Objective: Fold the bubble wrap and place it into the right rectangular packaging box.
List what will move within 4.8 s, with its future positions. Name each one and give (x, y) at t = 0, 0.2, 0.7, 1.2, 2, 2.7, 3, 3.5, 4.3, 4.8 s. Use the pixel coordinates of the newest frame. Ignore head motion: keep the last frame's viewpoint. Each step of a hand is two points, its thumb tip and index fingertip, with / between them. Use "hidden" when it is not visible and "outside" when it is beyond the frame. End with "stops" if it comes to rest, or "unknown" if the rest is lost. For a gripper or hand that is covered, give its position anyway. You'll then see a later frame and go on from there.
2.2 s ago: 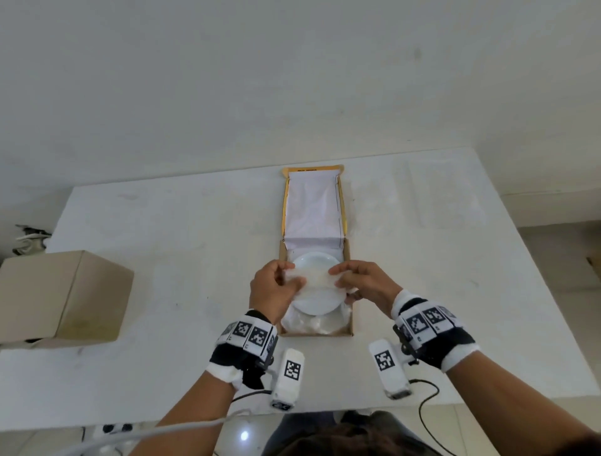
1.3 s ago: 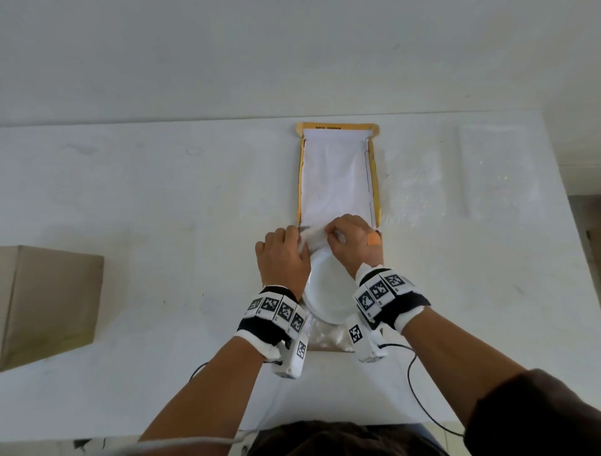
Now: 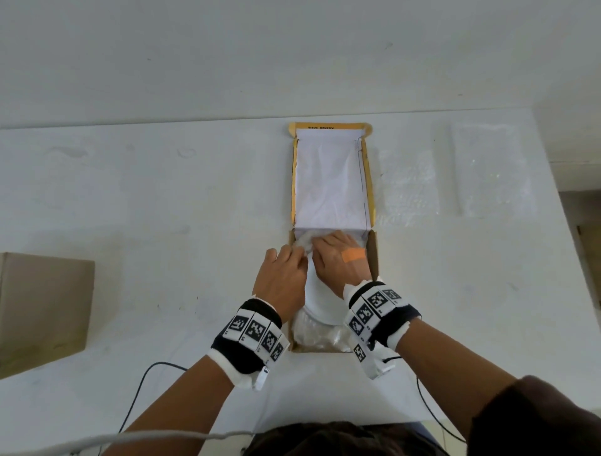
small bubble wrap sheet: (408, 184) (408, 184) (408, 184) (408, 184) (408, 184) (408, 184) (410, 177) (428, 188) (574, 366) (524, 423)
left hand: (289, 287)/(296, 277) (293, 286)/(296, 276) (290, 290)/(290, 282) (295, 266)/(290, 261) (313, 252)/(298, 239) (425, 210)/(410, 205) (407, 203)/(390, 190) (429, 217)/(421, 212) (576, 387)/(547, 375) (484, 412)/(513, 420)
right hand: (320, 257)/(318, 258) (323, 261)/(318, 259) (333, 264)/(328, 255) (323, 249)/(322, 241) (345, 257)/(339, 247) (450, 214)/(443, 201) (431, 227)/(425, 208) (456, 228)/(454, 211) outside (582, 420)/(567, 436)

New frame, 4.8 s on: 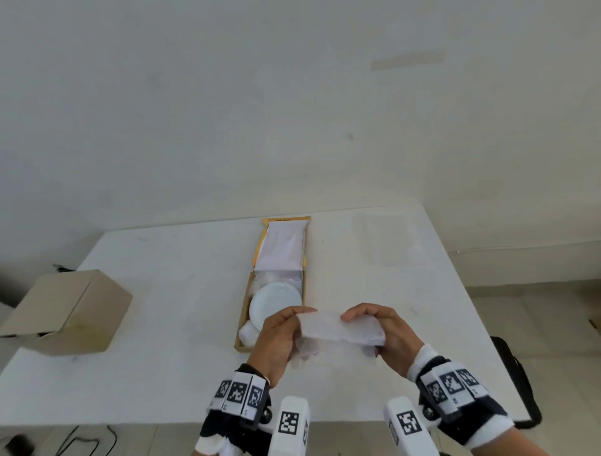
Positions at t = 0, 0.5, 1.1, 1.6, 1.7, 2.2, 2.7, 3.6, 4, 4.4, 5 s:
small bubble wrap sheet: (338, 337) (287, 333) (276, 324) (273, 328) (273, 320) (288, 284) (291, 275) (293, 277) (293, 282) (294, 282) (286, 281)
left hand: (303, 318)/(315, 318) (267, 328)/(265, 319) (260, 318)/(260, 327) (262, 316)/(265, 315) (263, 311)/(264, 308) (276, 282)/(275, 277) (283, 268)/(280, 267) (282, 273)/(282, 269) (284, 277)/(282, 283) (282, 275)/(284, 281) (251, 299)/(257, 293)
right hand: (365, 326)/(344, 326) (318, 306)/(305, 306) (284, 328)/(276, 326) (287, 328)/(273, 308) (292, 310)/(281, 300) (290, 287)/(292, 285) (295, 277)/(297, 276) (303, 287)/(299, 282) (300, 293)/(299, 289) (296, 298)/(299, 287) (282, 307)/(288, 278)

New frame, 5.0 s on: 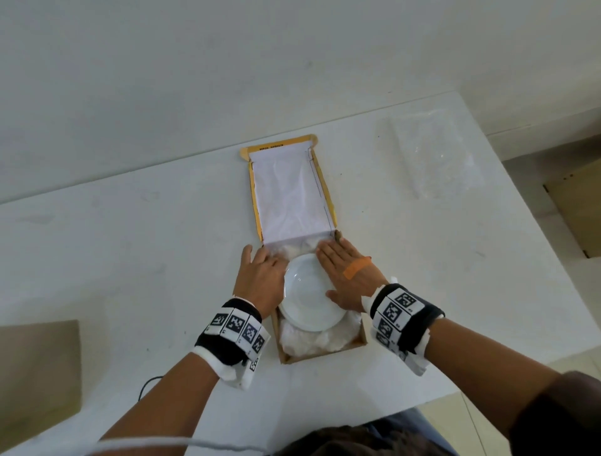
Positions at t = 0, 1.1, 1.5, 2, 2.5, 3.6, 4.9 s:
left hand: (273, 285)/(279, 275) (280, 302)/(276, 305) (292, 350)/(285, 358) (313, 368)/(296, 369) (304, 376)/(301, 360) (329, 369)/(319, 357) (433, 194)/(413, 194)
right hand: (324, 289)/(317, 245) (355, 300)/(356, 300) (364, 329)/(359, 317) (351, 364)/(364, 328) (349, 377)/(350, 354) (358, 370)/(352, 341) (477, 185)/(478, 178)

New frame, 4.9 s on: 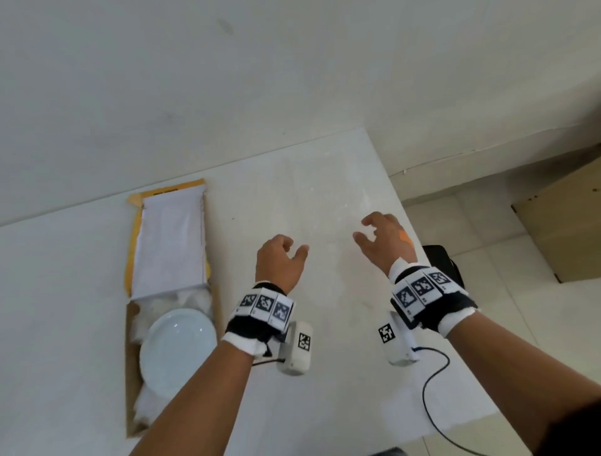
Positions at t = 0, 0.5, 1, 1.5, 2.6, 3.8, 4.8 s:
large bubble wrap sheet: (332, 190) (325, 186) (327, 243) (291, 377) (168, 363) (182, 352) (178, 354)
left hand: (306, 243)/(293, 241) (319, 211)/(304, 211) (319, 268)/(302, 256) (273, 424)/(258, 428) (125, 380)/(110, 365) (168, 335)/(157, 294) (158, 403)/(147, 322)
right hand: (357, 232)/(364, 223) (347, 213)/(359, 201) (355, 253)/(371, 244) (327, 386)/(326, 350) (191, 360)/(199, 326) (176, 346)/(181, 291) (193, 395)/(180, 306)

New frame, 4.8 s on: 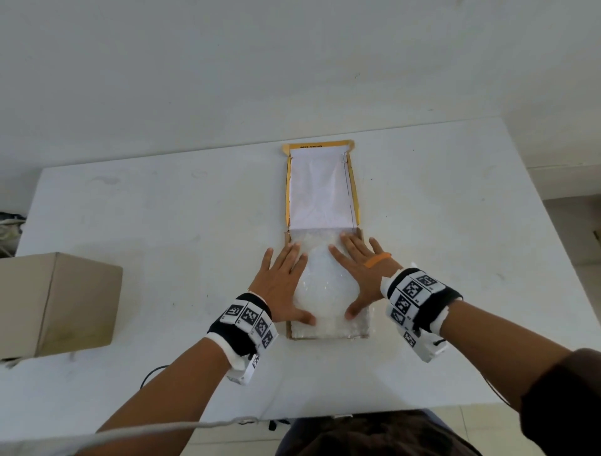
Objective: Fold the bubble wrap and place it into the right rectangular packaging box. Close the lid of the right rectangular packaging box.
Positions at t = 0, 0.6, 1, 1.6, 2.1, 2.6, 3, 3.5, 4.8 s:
flat rectangular cardboard box with hinged lid: (322, 228) (322, 228) (322, 228) (322, 228) (322, 228) (322, 228) (322, 228) (323, 228) (326, 271)
left hand: (317, 317)/(304, 251) (313, 322)/(302, 250) (307, 329)/(303, 253) (312, 325)/(301, 254) (314, 327)/(300, 257) (325, 277)/(302, 239) (323, 254)/(304, 238) (304, 239)/(290, 223) (266, 281)/(275, 255)
right hand: (345, 317)/(332, 243) (349, 319)/(333, 246) (352, 324)/(334, 248) (350, 328)/(330, 250) (345, 300)/(343, 238) (361, 246)/(353, 229) (361, 205)/(360, 198) (352, 199)/(355, 194) (378, 255)/(366, 249)

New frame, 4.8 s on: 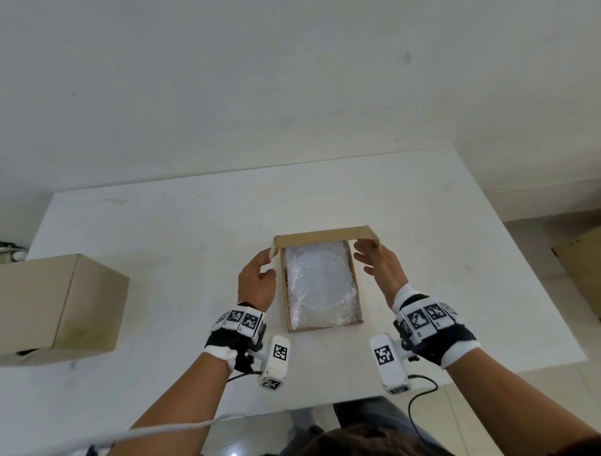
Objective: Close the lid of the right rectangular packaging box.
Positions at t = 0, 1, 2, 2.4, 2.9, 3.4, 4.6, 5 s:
flat rectangular cardboard box with hinged lid: (321, 263) (322, 285) (321, 289) (320, 289) (323, 287) (326, 272) (322, 262) (320, 261)
left hand: (268, 274)/(276, 251) (290, 300)/(294, 302) (296, 318)/(286, 314) (297, 319)/(292, 322) (299, 315)/(291, 316) (294, 288)/(287, 283) (281, 275)/(279, 287) (280, 270)/(279, 281)
right hand: (364, 240)/(354, 240) (365, 305)/(359, 298) (358, 320)/(361, 311) (359, 320)/(360, 312) (366, 308)/(366, 305) (371, 283)/(373, 295) (367, 271)/(368, 276) (365, 264)/(366, 271)

